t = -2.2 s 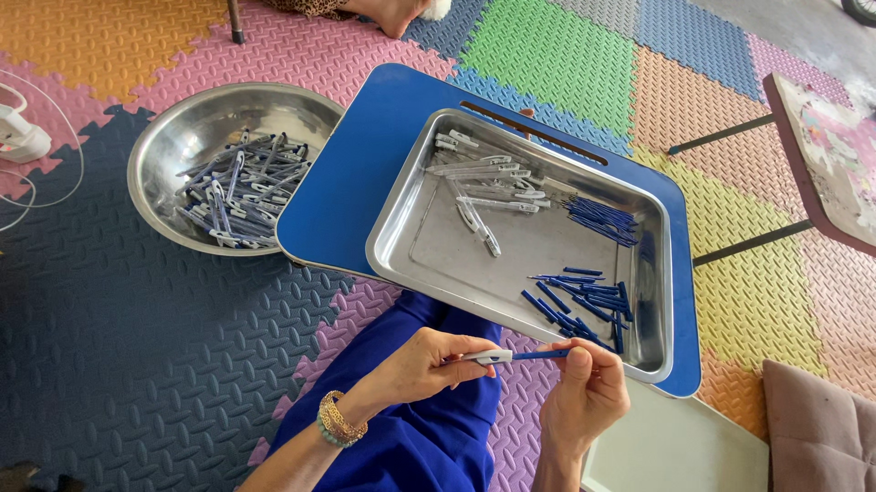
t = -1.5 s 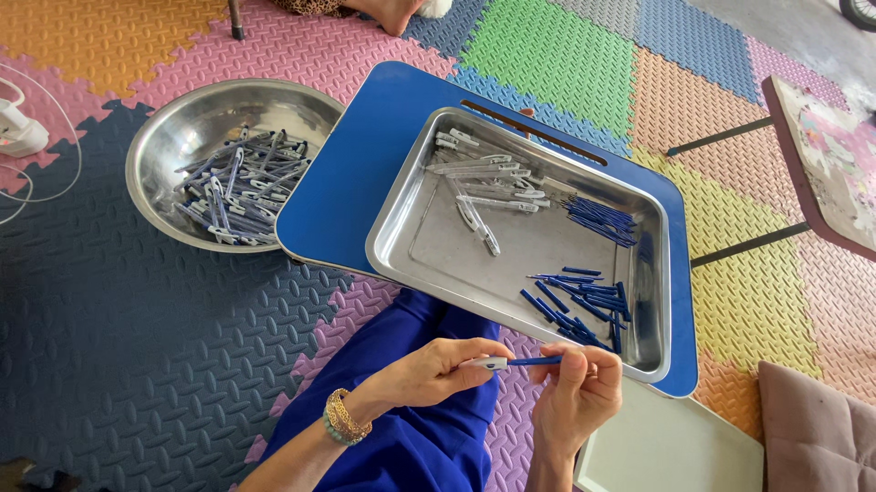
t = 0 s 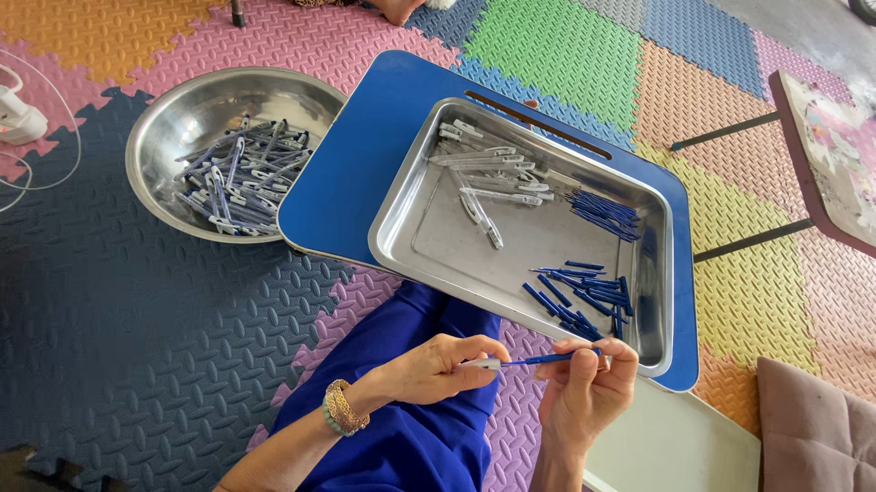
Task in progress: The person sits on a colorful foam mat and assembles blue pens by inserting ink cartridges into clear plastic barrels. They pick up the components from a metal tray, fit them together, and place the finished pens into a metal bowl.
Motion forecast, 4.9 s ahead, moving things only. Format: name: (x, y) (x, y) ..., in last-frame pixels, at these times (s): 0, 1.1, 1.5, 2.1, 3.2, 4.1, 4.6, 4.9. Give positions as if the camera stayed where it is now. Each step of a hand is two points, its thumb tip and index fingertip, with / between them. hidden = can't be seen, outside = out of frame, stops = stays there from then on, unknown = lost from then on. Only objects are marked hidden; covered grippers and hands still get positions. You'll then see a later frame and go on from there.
clear pen barrel with white clip: (469, 365) (474, 357) (471, 355) (472, 351) (485, 352) (474, 353) (473, 349) (491, 341)
blue pen plunger tube: (554, 358) (553, 356) (533, 357) (526, 354) (527, 346) (532, 318) (525, 322) (534, 333)
left hand: (493, 374)/(507, 367) (496, 374)/(504, 361) (499, 370)/(507, 354) (496, 366)/(509, 348) (501, 370)/(521, 344) (500, 333)/(522, 332) (501, 351)/(520, 349) (502, 358)/(528, 343)
right hand: (588, 349)/(595, 348) (574, 348)/(585, 351) (552, 349)/(567, 346) (544, 351)/(542, 342) (531, 348)/(530, 337) (538, 328)/(541, 307) (530, 334)/(529, 318) (546, 328)/(532, 324)

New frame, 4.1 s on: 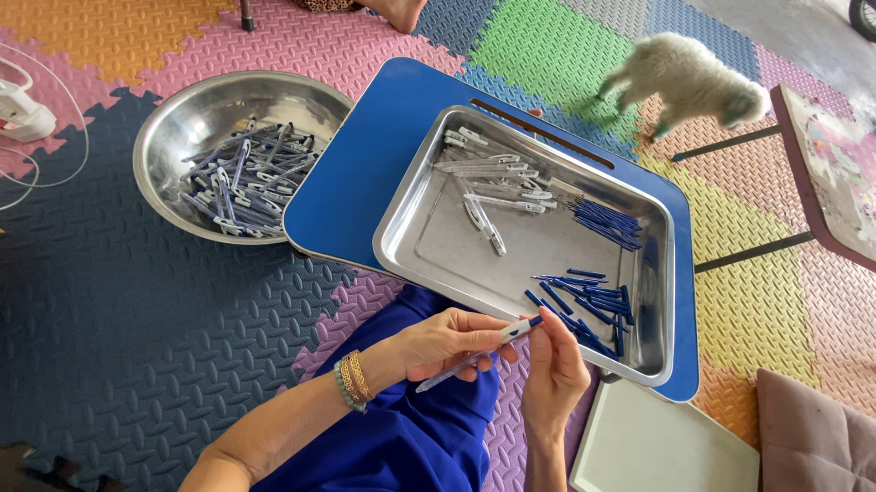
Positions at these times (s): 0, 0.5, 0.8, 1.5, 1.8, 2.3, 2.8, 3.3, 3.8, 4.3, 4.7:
clear pen barrel with white clip: (475, 355) (474, 351) (493, 344) (498, 351) (498, 346) (493, 345) (502, 346) (493, 341) stops
blue pen plunger tube: (534, 321) (526, 325) (536, 337) (547, 338) (540, 341) (544, 342) (540, 343) (543, 337) (541, 334) (537, 336) (531, 330)
left hand: (501, 336)/(523, 335) (503, 354)/(521, 352) (503, 360)/(529, 346) (504, 367)/(534, 333) (510, 363)/(540, 327) (500, 358)/(535, 332) (513, 361)/(536, 330) (503, 357)/(516, 342) (504, 359)/(513, 343) (505, 359)/(512, 343) (514, 355)/(514, 345)
right hand: (540, 332)/(542, 311) (531, 338)/(531, 322) (547, 331)/(533, 328) (569, 327)/(560, 335) (560, 333)/(553, 336) (568, 332)/(567, 331) (549, 333)/(557, 340) (562, 326)/(571, 327) (561, 327)/(561, 323) (557, 329)/(560, 328) (542, 344)/(537, 334)

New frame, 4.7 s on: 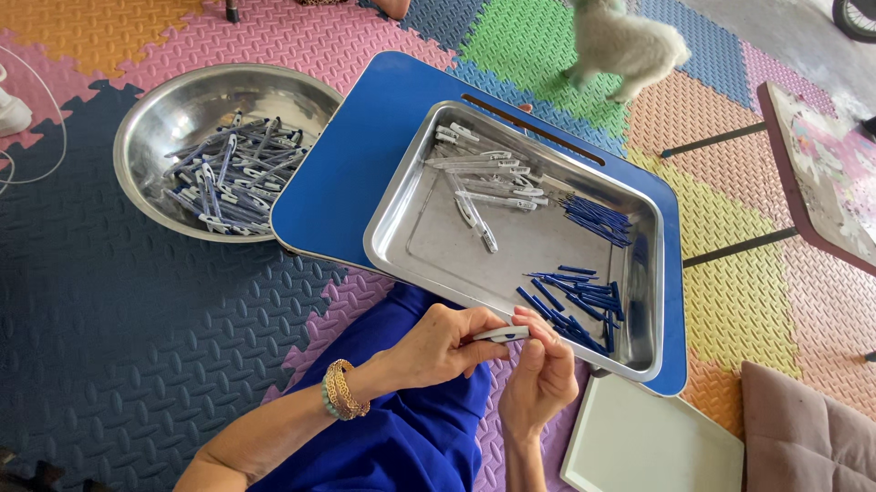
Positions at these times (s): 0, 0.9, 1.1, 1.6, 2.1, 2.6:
clear pen barrel with white clip: (487, 336) (461, 343) (459, 347) (460, 355) (450, 340) (468, 359)
blue pen plunger tube: (524, 329) (510, 318) (509, 323) (523, 321) (498, 312) (497, 346)
left hand: (507, 353)/(507, 343) (478, 332)/(492, 339) (477, 329)/(480, 356) (484, 335)/(490, 361) (463, 329)/(470, 355) (468, 355)/(457, 388)
right hand: (535, 342)/(530, 332) (519, 336)/(520, 314) (519, 335)/(517, 316) (519, 351)/(534, 323) (505, 366)/(520, 337) (486, 357)/(498, 334)

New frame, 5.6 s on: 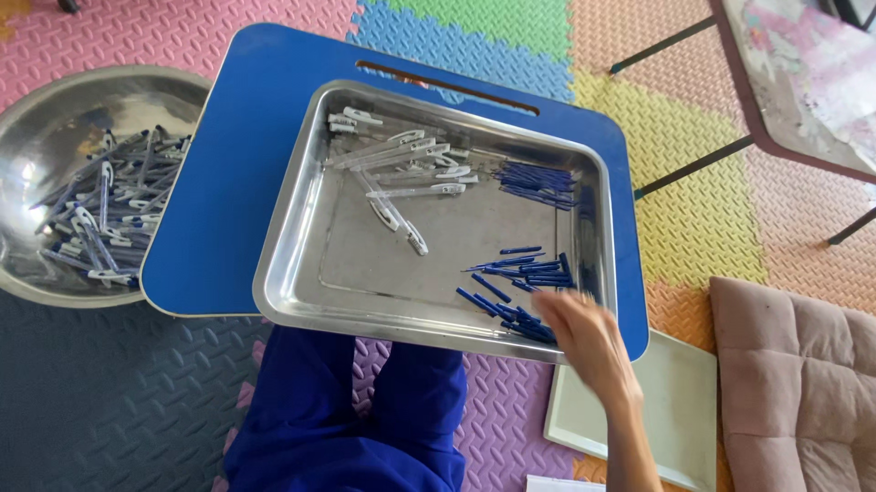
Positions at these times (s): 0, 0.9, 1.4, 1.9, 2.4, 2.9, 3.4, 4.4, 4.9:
thin blue ink refill: (495, 264) (487, 268) (484, 216) (482, 169) (488, 202) (498, 250) (456, 283) (453, 284) (444, 286)
clear pen barrel with white clip: (398, 219) (398, 219) (398, 219) (398, 219) (398, 219) hidden hidden (393, 241) (409, 246)
right hand: (541, 312)/(535, 298) (495, 270)/(494, 265) (502, 227)/(498, 222) (466, 173)/(471, 162) (483, 242)/(482, 235) (472, 254)/(475, 251) (464, 297)/(457, 276) (463, 293)/(456, 280) (456, 293)/(449, 285)

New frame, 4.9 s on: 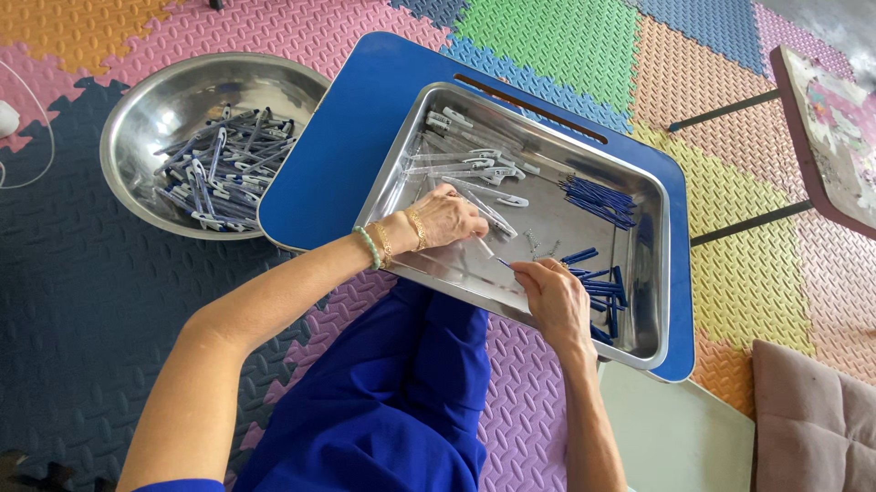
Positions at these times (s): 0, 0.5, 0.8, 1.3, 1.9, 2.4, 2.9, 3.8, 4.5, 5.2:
thin blue ink refill: (509, 265) (525, 257) hidden hidden hidden hidden hidden hidden hidden hidden
clear pen barrel with white clip: (474, 235) (490, 233) (498, 229) (494, 225) (496, 260) (494, 278) (480, 272) (477, 284) (479, 290) (492, 289)
blue pen plunger tube: hidden hidden hidden (530, 283) (567, 261) (572, 261) (553, 266) (549, 281) (543, 285) (537, 285)
left hand: (471, 233)/(475, 233) (491, 238)/(500, 234) (509, 238)/(516, 227) (504, 220)/(511, 205) (516, 250)/(529, 233) (504, 286)/(521, 264) (485, 279)/(503, 256) (481, 295)/(501, 272) (486, 300)/(501, 280) (501, 301)/(513, 279)
right hand: (519, 275)/(513, 268) (540, 263)/(533, 261) (539, 233)/(530, 223) (527, 291)/(529, 287) (563, 264)/(568, 243) (600, 253)/(602, 243) (586, 260)/(572, 250) (550, 280)/(543, 267) (533, 285)/(540, 269) (537, 292)/(538, 279)

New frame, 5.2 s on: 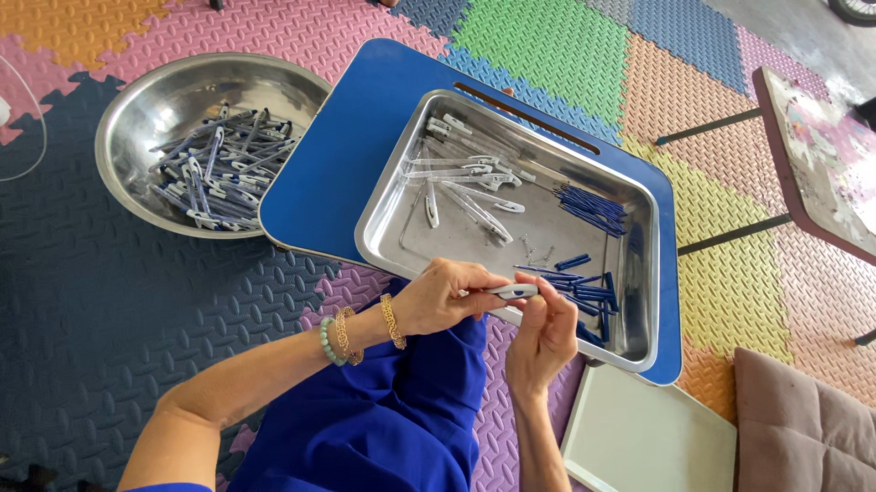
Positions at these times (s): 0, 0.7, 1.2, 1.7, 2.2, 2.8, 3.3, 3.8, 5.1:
clear pen barrel with white clip: (493, 292) (430, 366) (420, 382) (414, 382) (245, 273) (211, 153) stops
blue pen plunger tube: (537, 290) (467, 327) (440, 366) hidden hidden hidden hidden hidden hidden
thin blue ink refill: (537, 269) (537, 269) (537, 269) (537, 269) (537, 269) (537, 269) (539, 277) (541, 284) (525, 243)
left hand: (501, 305)/(513, 283) (447, 364)/(457, 359) (426, 380)/(431, 398) (415, 377)/(414, 395) (245, 240)/(262, 244) (204, 144)/(195, 143) (464, 230)/(467, 239) (481, 228)/(480, 234) (513, 213)/(515, 210)
right hand: (536, 296)/(537, 283) (457, 366)/(448, 359) (441, 372)/(450, 353) (439, 370)/(436, 362) (434, 373)/(431, 371) (548, 296)/(548, 288) (546, 272)/(533, 272) (547, 289)/(537, 282) (529, 255)/(522, 245)

